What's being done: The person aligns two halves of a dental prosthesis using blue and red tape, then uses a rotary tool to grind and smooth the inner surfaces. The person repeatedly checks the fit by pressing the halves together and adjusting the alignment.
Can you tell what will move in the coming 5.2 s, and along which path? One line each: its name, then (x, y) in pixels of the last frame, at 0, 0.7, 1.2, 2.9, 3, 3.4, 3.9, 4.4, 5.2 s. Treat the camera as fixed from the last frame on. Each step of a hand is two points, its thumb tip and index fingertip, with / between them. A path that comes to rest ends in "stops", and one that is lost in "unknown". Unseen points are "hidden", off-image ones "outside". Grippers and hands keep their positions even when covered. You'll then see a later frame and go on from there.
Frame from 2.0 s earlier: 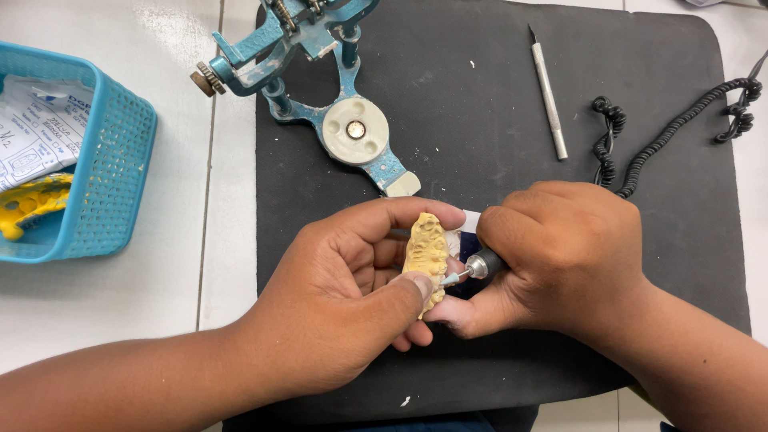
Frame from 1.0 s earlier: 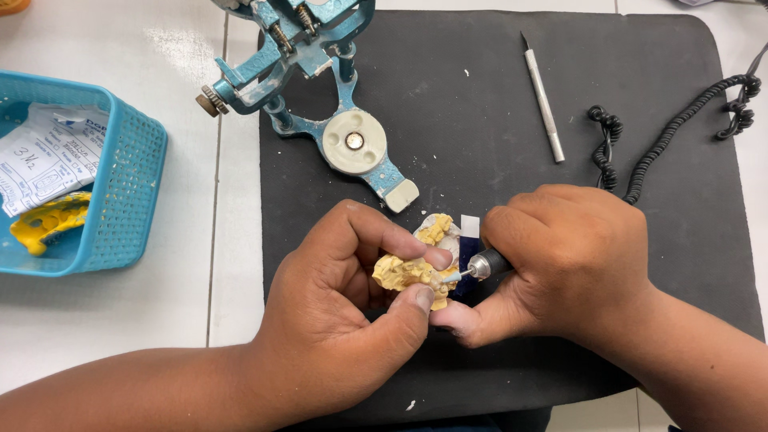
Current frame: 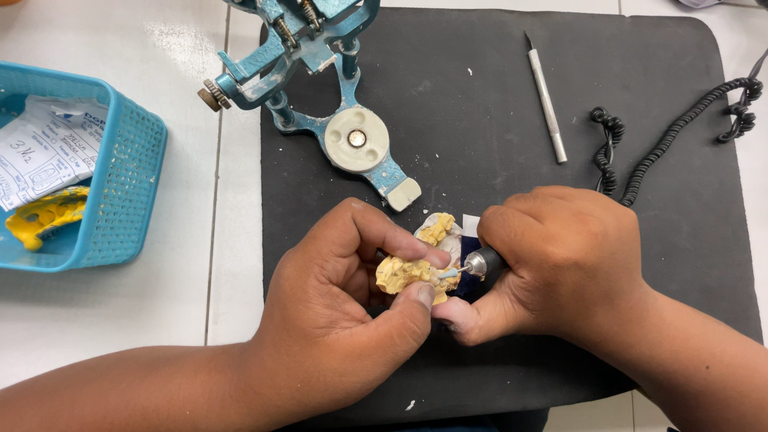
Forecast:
rotary grinding handpiece with coiled cord: (485, 262) (523, 251) (550, 243) hidden hidden (547, 213) (536, 293) (545, 286) (493, 246)
narrow yellow partial dental cast: (412, 277) (442, 240) (462, 215) hidden hidden (357, 219) hidden hidden hidden
small ivory dental crown: (430, 275) hidden hidden hidden hidden (493, 183) (474, 222) (456, 258) (439, 264)
left hand: (427, 292)/(418, 250) (457, 189)/(444, 163) (454, 250)/(464, 206) unknown

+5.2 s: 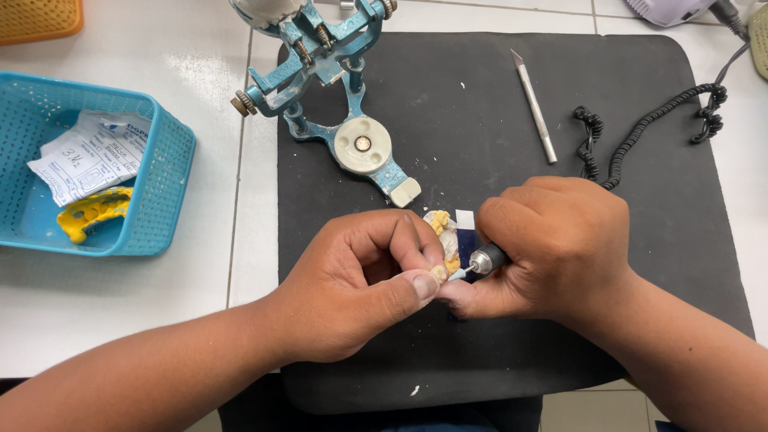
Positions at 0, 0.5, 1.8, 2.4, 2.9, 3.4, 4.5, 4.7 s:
rotary grinding handpiece with coiled cord: (488, 258) (481, 256) (478, 258) (478, 251) (475, 250) (474, 249) stops
small ivory dental crown: (438, 274) (436, 272) (435, 267) (431, 265) stops
right hand: (424, 277)/(512, 251) (418, 285)/(502, 248) (419, 278)/(495, 244) (418, 274)/(502, 243) (417, 274)/(502, 245) (414, 276)/(502, 246) (417, 279)/(488, 252) (415, 277)/(489, 253)

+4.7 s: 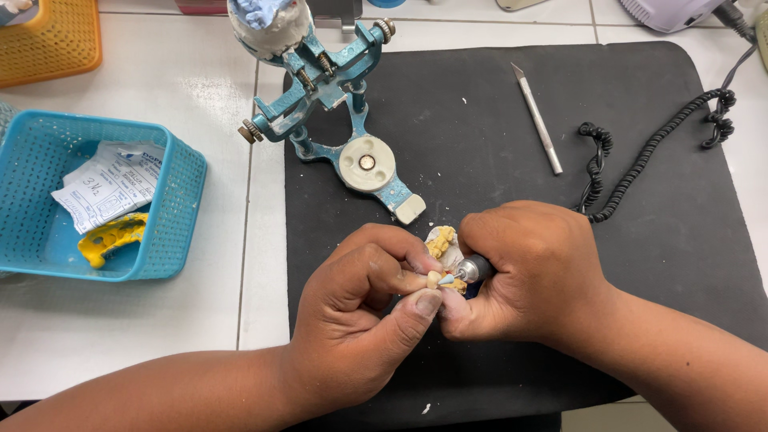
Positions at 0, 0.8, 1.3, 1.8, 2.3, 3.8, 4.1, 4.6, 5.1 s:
left hand: (425, 303)/(416, 302) (426, 303)/(414, 304) (427, 300)/(414, 302) (426, 297)/(414, 304) (421, 292)/(417, 301) (432, 288)/(437, 282) (433, 289)/(438, 284) (432, 285)/(437, 283) (431, 282)/(435, 280)
right hand: (421, 295)/(494, 269) (423, 290)/(491, 264) (424, 290)/(491, 263) (423, 291)/(493, 266) (420, 295)/(491, 263) (434, 295)/(509, 260) (434, 295)/(508, 258) (433, 292)/(506, 260) (431, 290)/(503, 261)

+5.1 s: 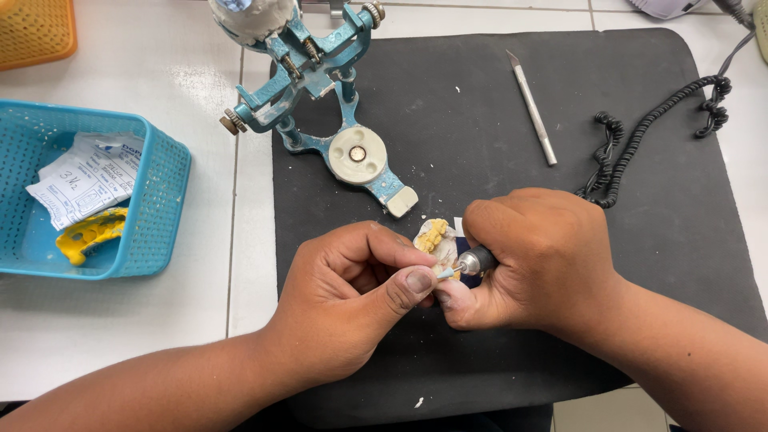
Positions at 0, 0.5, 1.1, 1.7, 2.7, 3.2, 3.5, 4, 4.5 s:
rotary grinding handpiece with coiled cord: (476, 260) (481, 261) (479, 267) (501, 271) (477, 276) (522, 300) (516, 309) (525, 309) (488, 266)
small ivory dental crown: (438, 271) (439, 276) (439, 280) (440, 290) (433, 292) (433, 274) (435, 275) (439, 278) (423, 282)
left hand: (423, 275)/(428, 273) (424, 281)/(429, 279) (423, 281)/(425, 278) (426, 290)/(436, 280) (424, 284)/(432, 282) (419, 268)/(434, 266) (423, 264)/(435, 266) (430, 296)/(429, 287) (414, 301)/(398, 299)
right hand: (423, 283)/(498, 253) (425, 289)/(499, 252) (422, 294)/(497, 254) (430, 290)/(519, 261) (415, 304)/(499, 265) (446, 294)/(480, 253) (449, 280)/(445, 256) (447, 287)/(445, 259) (429, 311)/(495, 253)

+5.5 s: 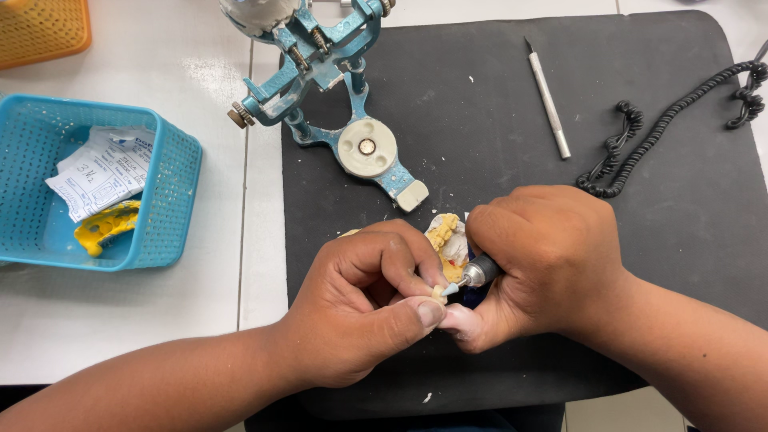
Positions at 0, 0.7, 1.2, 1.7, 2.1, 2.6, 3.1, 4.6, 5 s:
left hand: (429, 311)/(412, 314) (431, 308)/(411, 311) (428, 308)/(411, 309) (430, 306)/(410, 310) (430, 303)/(410, 307) (431, 306)/(413, 307) (439, 308)/(436, 312) (441, 309)/(440, 321) (440, 305)/(442, 316)

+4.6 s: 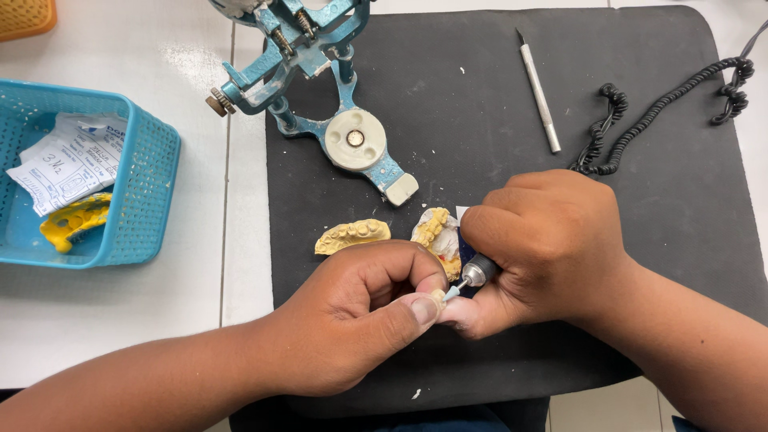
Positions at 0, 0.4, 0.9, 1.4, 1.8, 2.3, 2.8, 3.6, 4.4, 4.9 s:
rotary grinding handpiece with coiled cord: (480, 270) (480, 266) (482, 265) (481, 261) (484, 260) (479, 262) (541, 219) (474, 215) (467, 225) (464, 230)
small ivory dental crown: (438, 298) (436, 294) (436, 289) (433, 281) (436, 281) (434, 280) (422, 222) (411, 227) (416, 237) (416, 237)
left hand: (431, 305)/(430, 318) (430, 301)/(432, 312) (429, 296)/(430, 306) (427, 289)/(426, 300) (428, 289)/(429, 299) (425, 290)/(427, 296) (416, 242)/(413, 232) (402, 250)/(397, 239) (408, 258)/(403, 244) (406, 256)/(404, 242)
right hand: (421, 315)/(500, 248) (419, 308)/(503, 247) (422, 304)/(506, 247) (420, 297)/(511, 248) (423, 299)/(513, 246) (420, 296)/(513, 248) (459, 260)/(544, 214) (408, 258)/(494, 208) (398, 262)/(491, 222) (401, 266)/(492, 221)

